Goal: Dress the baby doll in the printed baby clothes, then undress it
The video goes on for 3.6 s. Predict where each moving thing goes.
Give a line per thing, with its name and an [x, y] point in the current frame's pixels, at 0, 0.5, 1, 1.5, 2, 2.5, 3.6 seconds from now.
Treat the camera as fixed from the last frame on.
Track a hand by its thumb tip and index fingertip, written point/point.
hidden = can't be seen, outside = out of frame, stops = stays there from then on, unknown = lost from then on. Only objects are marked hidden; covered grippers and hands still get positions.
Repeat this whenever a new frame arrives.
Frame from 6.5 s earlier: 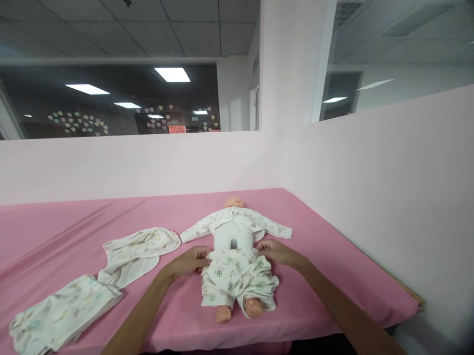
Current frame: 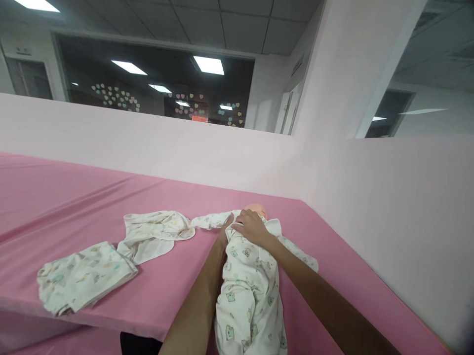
printed long-sleeved baby shirt: [263, 226] [263, 226] [263, 226] [253, 219] [263, 225] [263, 230] [267, 234]
right hand: [234, 223]/[237, 227] [235, 215]/[237, 215] [240, 221]/[240, 223] [260, 224]/[260, 221] [287, 232]/[287, 238] [283, 258]/[285, 266] [276, 250]/[269, 249]

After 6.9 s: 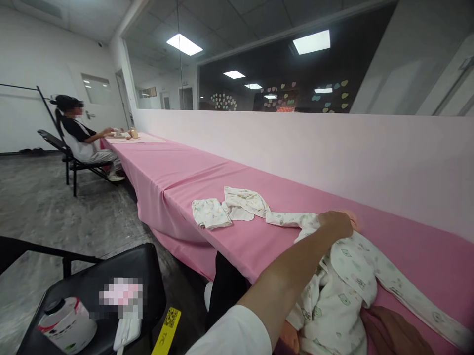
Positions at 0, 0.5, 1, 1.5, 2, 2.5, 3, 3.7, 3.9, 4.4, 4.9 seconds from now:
baby doll: [337, 276] [337, 276] [337, 276] [337, 276] [337, 276] [337, 276] [337, 276] [337, 276] [337, 276] [326, 255] [327, 253]
printed long-sleeved baby shirt: [348, 258] [352, 259] [356, 260] [361, 261] [360, 257] [357, 257] [364, 262] [385, 272] [383, 276] [388, 272] [394, 275]

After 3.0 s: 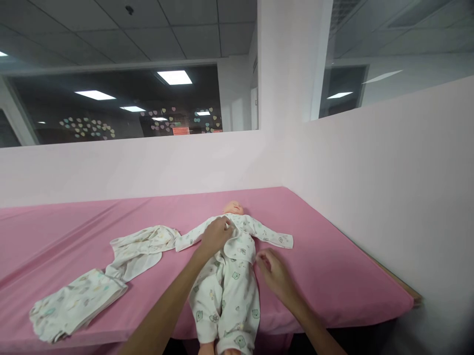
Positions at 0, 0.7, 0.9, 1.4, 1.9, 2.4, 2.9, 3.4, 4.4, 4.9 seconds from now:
baby doll: [232, 251] [232, 251] [232, 251] [227, 243] [228, 240] [234, 240] [232, 247] [231, 249] [229, 251] [226, 248]
printed long-sleeved baby shirt: [238, 235] [253, 231] [254, 234] [256, 229] [257, 229] [214, 237] [263, 232] [264, 239] [272, 243] [274, 249]
left hand: [231, 228]/[231, 229] [182, 226]/[182, 232] [185, 229]/[184, 229] [201, 226]/[201, 226] [193, 225]/[194, 228] [191, 230]/[192, 231] [206, 231]/[206, 234] [206, 238]/[206, 241] [246, 228]/[246, 228] [272, 238]/[274, 231]
right hand: [257, 256]/[257, 261] [276, 219]/[272, 221] [279, 223]/[275, 224] [209, 230]/[208, 223] [212, 233]/[210, 218] [222, 215]/[221, 210] [212, 224]/[212, 216] [282, 222]/[286, 224] [313, 228]/[314, 230] [281, 230]/[280, 232]

